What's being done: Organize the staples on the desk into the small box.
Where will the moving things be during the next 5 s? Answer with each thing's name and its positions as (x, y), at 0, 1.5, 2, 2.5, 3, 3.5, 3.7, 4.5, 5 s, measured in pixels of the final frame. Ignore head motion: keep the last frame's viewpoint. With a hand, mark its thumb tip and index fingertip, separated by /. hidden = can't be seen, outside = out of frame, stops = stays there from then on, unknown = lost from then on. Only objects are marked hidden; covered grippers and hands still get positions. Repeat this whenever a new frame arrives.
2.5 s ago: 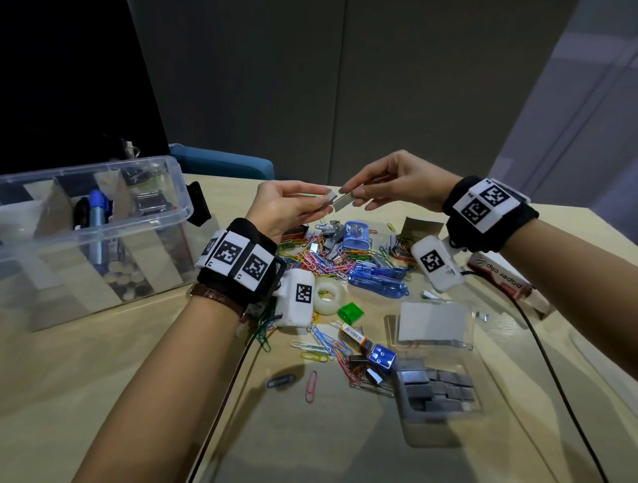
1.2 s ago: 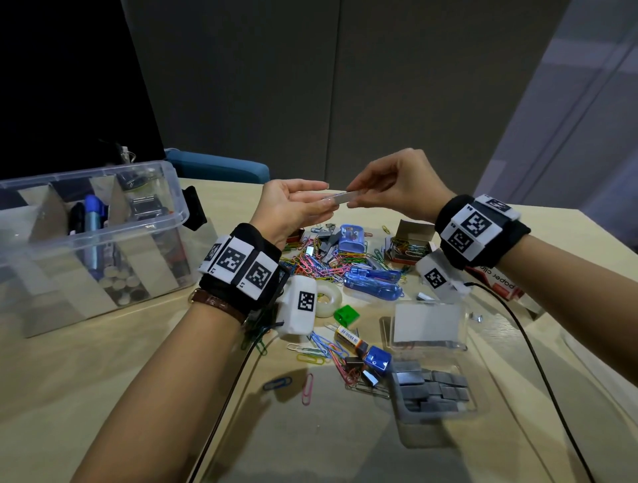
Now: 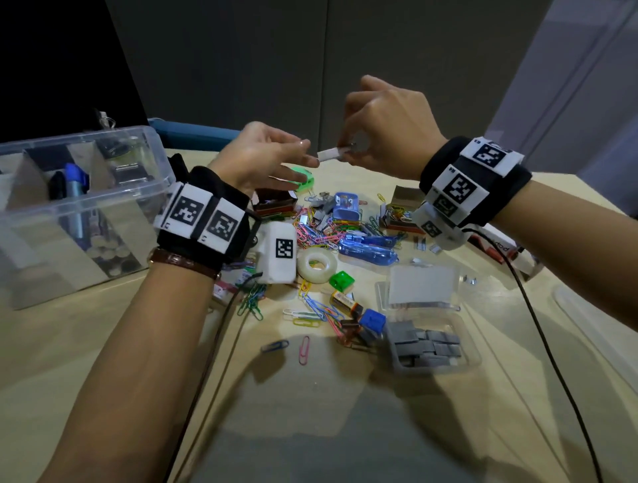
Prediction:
silver staple strip: (330, 154) (433, 333) (431, 341) (427, 346) (424, 337) (424, 337) (424, 337) hidden hidden
left hand: (308, 141)/(304, 145) (398, 283)/(384, 290) (400, 282)/(388, 293) (400, 284)/(389, 293) (397, 283)/(384, 292) (396, 282)/(387, 291) (405, 287)/(382, 289) (382, 217)/(382, 215) (351, 216)/(355, 213)
right hand: (340, 151)/(345, 144) (440, 320)/(446, 317) (441, 328)/(446, 326) (435, 338)/(441, 330) (436, 324)/(451, 315) (426, 332)/(444, 318) (423, 337)/(448, 317) (435, 225)/(431, 224) (431, 253)/(422, 244)

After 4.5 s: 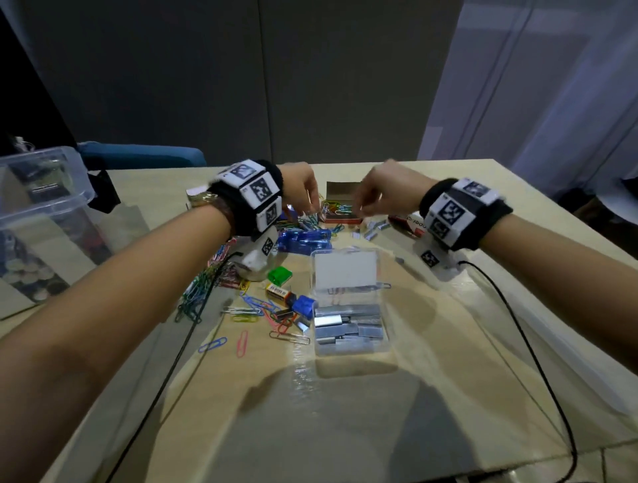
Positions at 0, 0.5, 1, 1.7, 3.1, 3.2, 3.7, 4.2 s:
short silver staple strip: hidden hidden hidden hidden (277, 176) (278, 174) (296, 181) (301, 178)
left hand: (313, 211)/(315, 209) (285, 213)/(290, 210) (267, 223)/(256, 221) (260, 204)/(267, 192) (284, 185)/(286, 180) (285, 184)/(285, 186) (303, 189)/(299, 190) (309, 182)/(305, 183)
right hand: (360, 212)/(357, 212) (364, 239)/(354, 232) (363, 241)/(362, 240) (362, 217)/(370, 214) (353, 168)/(336, 162) (357, 166)/(345, 164) (339, 191)/(330, 167) (337, 185)/(331, 168)

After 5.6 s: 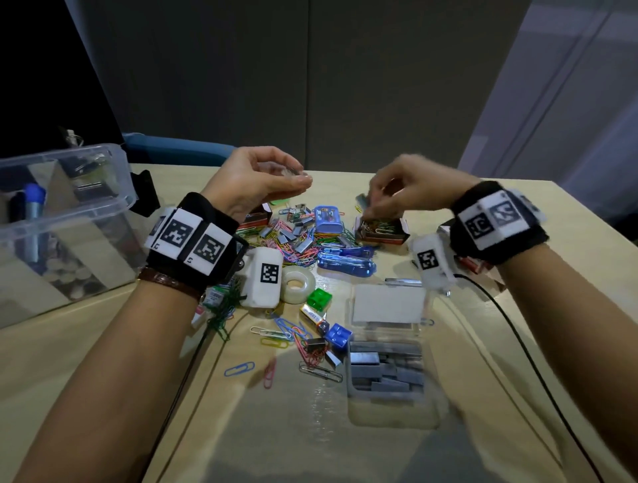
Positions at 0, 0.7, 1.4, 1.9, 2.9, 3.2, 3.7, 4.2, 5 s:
short silver staple strip: (302, 175) (323, 200) (332, 207) (337, 209) (336, 289) stops
long silver staple strip: (403, 282) (403, 282) (403, 282) (402, 277) (399, 321) (391, 366) (378, 377) (372, 389) (371, 379)
left hand: (307, 182)/(302, 170) (316, 194)/(326, 196) (324, 205)/(330, 199) (327, 206)/(334, 203) (357, 285)/(368, 273) (373, 295)/(368, 295) (370, 287)/(361, 293) (368, 292)/(360, 303) (360, 289)/(353, 297)
right hand: (362, 214)/(376, 212) (388, 207)/(404, 215) (412, 286)/(407, 280) (409, 281)/(412, 277) (404, 327)/(387, 304) (400, 354)/(382, 349) (391, 371)/(381, 361) (383, 396)/(388, 387) (392, 377)/(389, 373)

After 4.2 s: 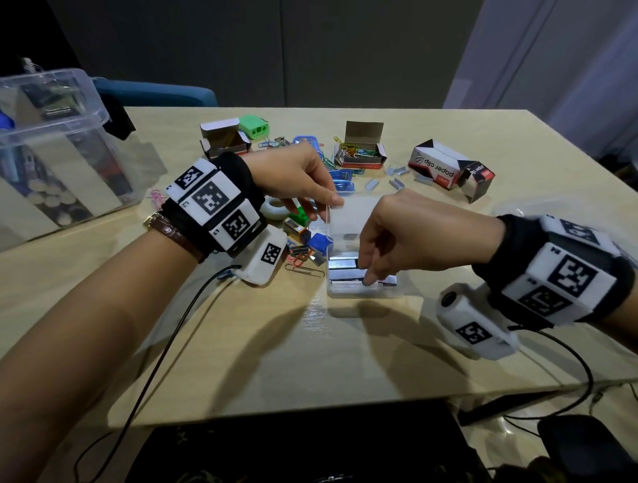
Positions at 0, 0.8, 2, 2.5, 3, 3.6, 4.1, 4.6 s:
silver staple strip: hidden hidden hidden hidden hidden (289, 184) (292, 183) (317, 138)
left hand: (343, 196)/(337, 209) (337, 197)/(331, 207) (262, 151)/(255, 142) (283, 160)/(279, 149) (278, 153)/(284, 153) (280, 177)/(273, 169) (277, 171)/(273, 166) (290, 174)/(274, 165)
right hand: (359, 278)/(363, 271) (367, 267)/(364, 263) (368, 164)/(358, 167) (321, 134)/(313, 141) (311, 152)/(305, 144) (290, 180)/(294, 166) (292, 188)/(291, 176) (318, 141)/(322, 138)

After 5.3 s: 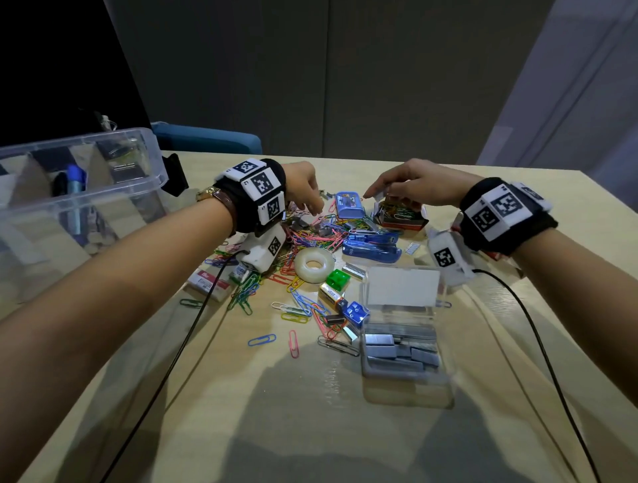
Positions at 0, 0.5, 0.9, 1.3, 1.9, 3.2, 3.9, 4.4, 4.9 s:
short silver staple strip: (354, 271) (354, 271) (354, 271) (348, 241) (339, 197) (364, 179) (369, 187) (368, 181) (384, 185)
silver staple strip: (380, 196) (379, 207) (386, 199) (393, 191) (405, 179) (372, 181) (375, 188) (371, 182) (384, 185)
left hand: (320, 208)/(315, 211) (317, 234)/(314, 222) (337, 217)/(339, 204) (362, 274)/(361, 265) (344, 205)/(349, 193) (360, 170)/(359, 165) (363, 181)/(355, 171) (359, 180)/(350, 166) (382, 179)/(354, 157)
right hand: (388, 186)/(366, 197) (384, 196)/(365, 206) (385, 199)/(377, 203) (397, 189)/(392, 194) (405, 184)/(401, 170) (378, 191)/(381, 177) (374, 191)/(374, 175) (375, 184)/(375, 173) (385, 189)/(386, 182)

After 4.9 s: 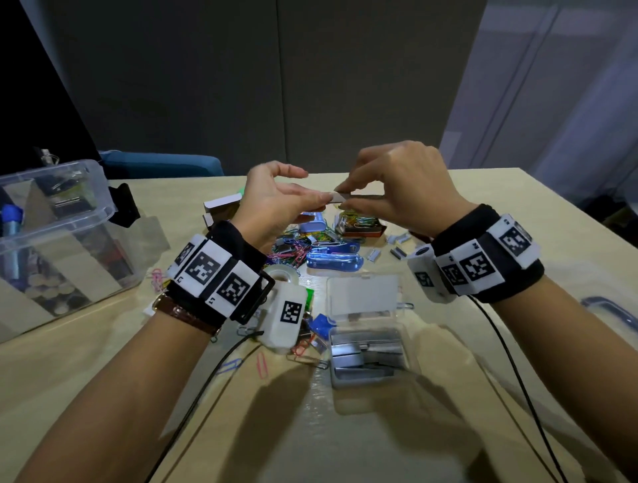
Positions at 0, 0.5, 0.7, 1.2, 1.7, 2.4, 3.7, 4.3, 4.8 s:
short silver staple strip: (336, 197) (351, 245) (360, 285) (343, 334) (340, 336) (345, 337) hidden hidden hidden
silver staple strip: (338, 197) (352, 241) (361, 280) (344, 330) (341, 331) (346, 335) stops
short silver staple strip: hidden hidden hidden hidden hidden hidden (341, 203) (351, 192) (349, 188)
left hand: (333, 192)/(305, 173) (356, 251)/(332, 218) (339, 250)/(322, 239) (336, 284)/(332, 294) (333, 282)/(331, 294) (291, 197)/(291, 208) (278, 230)/(275, 228) (278, 231)/(271, 227) (275, 203)/(272, 205)
right hand: (336, 202)/(338, 195) (354, 244)/(359, 237) (367, 294)/(372, 283) (354, 338)/(356, 334) (344, 337)/(357, 328) (353, 214)/(370, 216) (343, 211)/(345, 209) (357, 188)/(347, 204) (348, 180)/(338, 201)

